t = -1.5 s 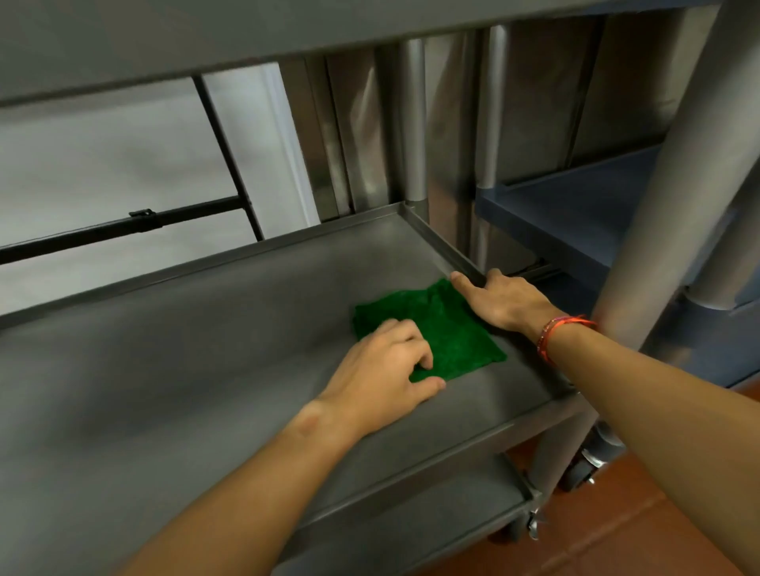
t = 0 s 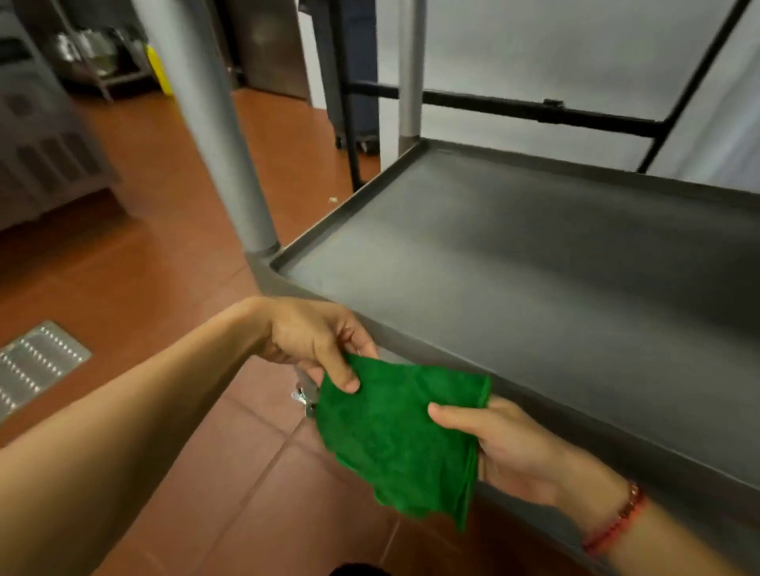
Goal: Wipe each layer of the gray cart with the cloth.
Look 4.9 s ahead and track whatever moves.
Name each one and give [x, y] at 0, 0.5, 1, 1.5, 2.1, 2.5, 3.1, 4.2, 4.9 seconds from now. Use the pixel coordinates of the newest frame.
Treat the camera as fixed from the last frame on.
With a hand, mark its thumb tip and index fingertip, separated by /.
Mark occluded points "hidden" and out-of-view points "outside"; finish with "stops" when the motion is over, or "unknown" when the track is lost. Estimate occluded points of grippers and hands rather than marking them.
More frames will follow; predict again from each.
green cloth: [404, 433] [423, 436] [415, 417] [421, 337] [385, 402] [374, 403] [391, 365] [393, 363] [411, 303]
left hand: [349, 391]/[376, 384] [382, 392]/[388, 397] [385, 384]/[393, 383] [373, 333]/[384, 330] [354, 355]/[356, 362] [355, 356]/[355, 361] [359, 364]/[349, 350] [361, 367]/[347, 351] [363, 369]/[347, 353]
right hand: [429, 415]/[404, 402] [434, 413]/[421, 412] [419, 398]/[415, 401] [414, 345]/[416, 337] [372, 404]/[362, 381] [353, 410]/[345, 397] [371, 380]/[365, 356] [384, 375]/[371, 355] [400, 308]/[395, 293]

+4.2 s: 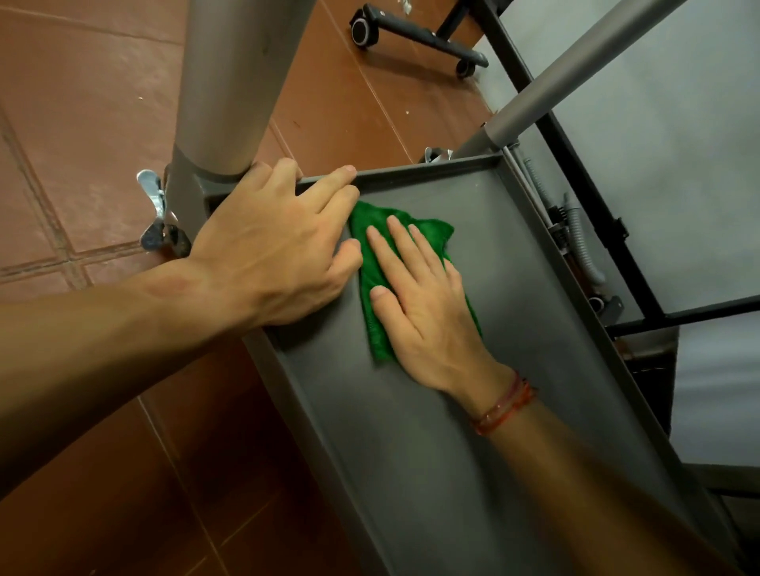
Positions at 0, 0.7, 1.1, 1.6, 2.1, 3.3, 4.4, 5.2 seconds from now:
green cloth: [410, 276] [472, 205] [524, 242] [439, 216] [520, 262] [577, 348] [512, 322] [490, 421]
left hand: [351, 233]/[337, 182] [354, 242]/[332, 186] [356, 243]/[327, 198] [358, 241]/[333, 183] [358, 240]/[335, 183] [365, 250]/[346, 199] [367, 248]/[358, 204] [451, 382]/[428, 328]
right hand: [381, 284]/[374, 227] [453, 198]/[457, 169] [513, 238]/[513, 224] [421, 211]/[418, 174] [504, 257]/[509, 245] [559, 329]/[556, 328] [485, 318]/[497, 287] [463, 453]/[462, 383]

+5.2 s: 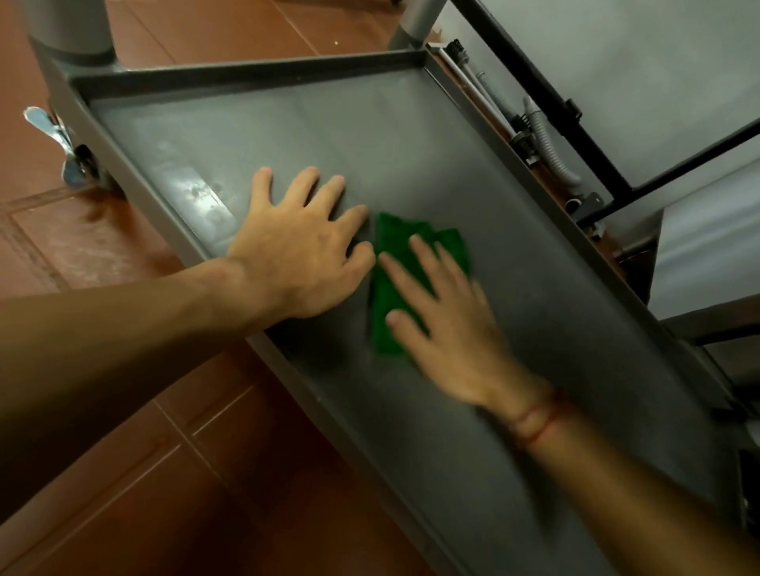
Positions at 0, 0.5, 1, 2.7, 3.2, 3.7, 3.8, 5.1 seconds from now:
green cloth: [418, 280] [421, 319] [517, 260] [542, 256] [530, 300] [547, 288] [541, 297] [486, 462]
left hand: [364, 243]/[348, 211] [368, 237]/[357, 219] [373, 237]/[349, 218] [385, 252]/[380, 222] [387, 252]/[382, 220] [384, 256]/[383, 224] [385, 254]/[386, 217] [516, 490]/[516, 425]
right hand: [393, 312]/[388, 254] [396, 356]/[381, 295] [492, 272]/[498, 244] [515, 248]/[524, 234] [509, 308]/[506, 291] [519, 276]/[529, 261] [519, 288]/[526, 272] outside

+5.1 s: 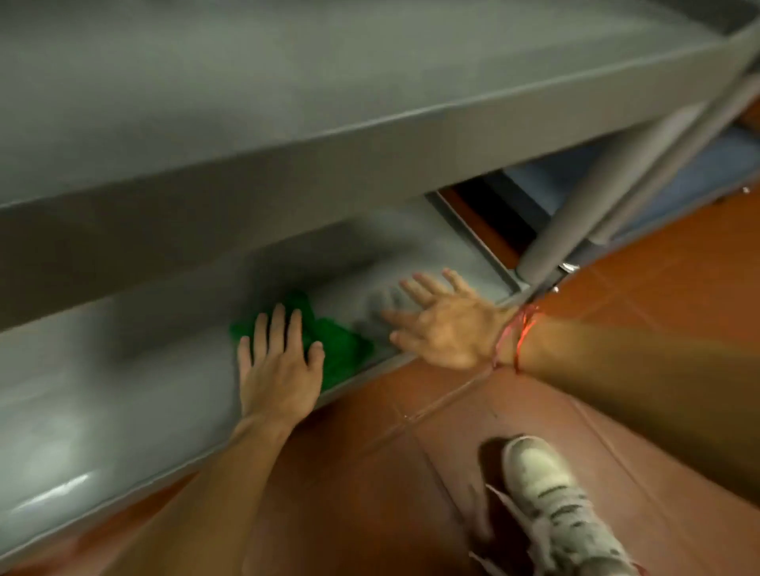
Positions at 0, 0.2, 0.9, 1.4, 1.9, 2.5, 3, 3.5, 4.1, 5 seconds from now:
green cloth: [302, 347] [302, 346] [316, 341] [324, 332] [284, 262] [315, 299] [278, 248] [258, 206] [314, 291] [352, 300]
left hand: [315, 341]/[295, 314] [316, 346]/[294, 314] [331, 339]/[304, 299] [335, 333]/[318, 295] [297, 251]/[280, 224] [329, 301]/[314, 261] [288, 249]/[277, 225] [273, 201]/[257, 181] [327, 298]/[308, 262] [373, 316]/[350, 273]
right hand: [392, 331]/[379, 304] [405, 308]/[399, 284] [422, 294]/[426, 268] [405, 294]/[415, 270] [404, 294]/[420, 266] [383, 305]/[392, 282] [387, 303]/[394, 282] [387, 302]/[395, 282] [392, 297]/[396, 286] [402, 284]/[409, 279]

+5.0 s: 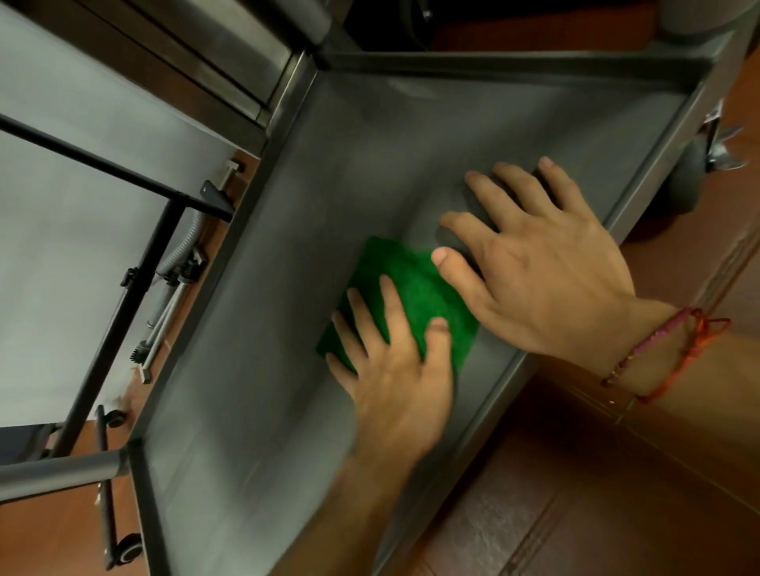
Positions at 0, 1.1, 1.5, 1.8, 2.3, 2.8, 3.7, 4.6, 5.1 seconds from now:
green cloth: [399, 315] [345, 235] [294, 199] [298, 205] [411, 289] [385, 233] [483, 264] [433, 224] [391, 194]
left hand: [436, 324]/[379, 275] [352, 227]/[320, 203] [306, 185]/[280, 179] [312, 191]/[286, 181] [443, 308]/[388, 254] [405, 225]/[364, 196] [521, 243]/[463, 181] [466, 210]/[434, 164] [411, 174]/[381, 141]
right hand: [442, 249]/[461, 220] [459, 226]/[481, 209] [459, 227]/[479, 209] [456, 224]/[481, 206] [454, 211]/[491, 188] [459, 203]/[484, 175] [600, 178]/[580, 110] [589, 199]/[587, 121] [588, 195]/[588, 124]

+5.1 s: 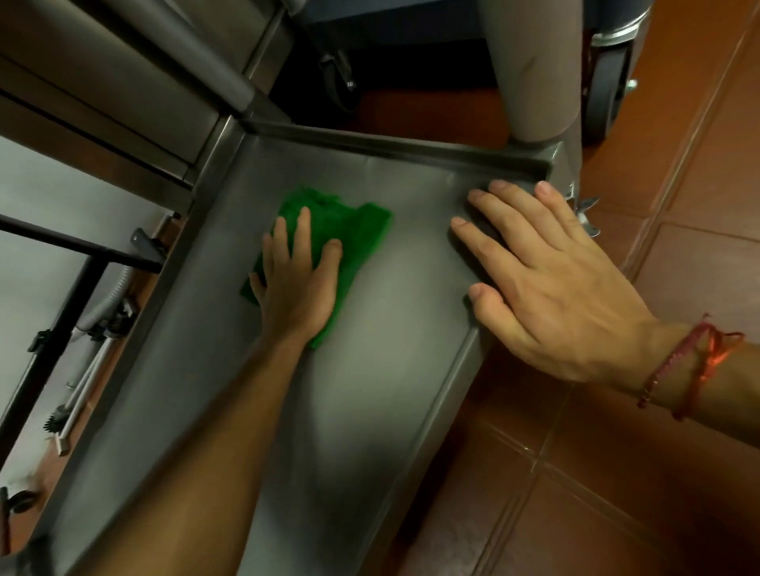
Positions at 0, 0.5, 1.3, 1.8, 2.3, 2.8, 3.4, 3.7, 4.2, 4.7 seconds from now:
green cloth: [313, 259] [297, 250] [240, 219] [281, 232] [254, 184] [313, 204] [302, 189] [383, 227] [359, 214] [431, 250]
left hand: [330, 242]/[302, 209] [319, 237]/[290, 207] [252, 208]/[239, 199] [297, 217]/[267, 190] [258, 182]/[258, 167] [338, 192]/[308, 166] [325, 164]/[302, 153] [411, 218]/[371, 176] [383, 189]/[345, 163] [473, 234]/[420, 184]
right hand: [471, 276]/[469, 211] [472, 277]/[467, 214] [477, 273]/[469, 213] [477, 276]/[469, 219] [476, 273]/[469, 222] [477, 277]/[467, 226] [476, 277]/[471, 224] [473, 280]/[474, 217] [528, 296]/[547, 201] [532, 297]/[544, 203]

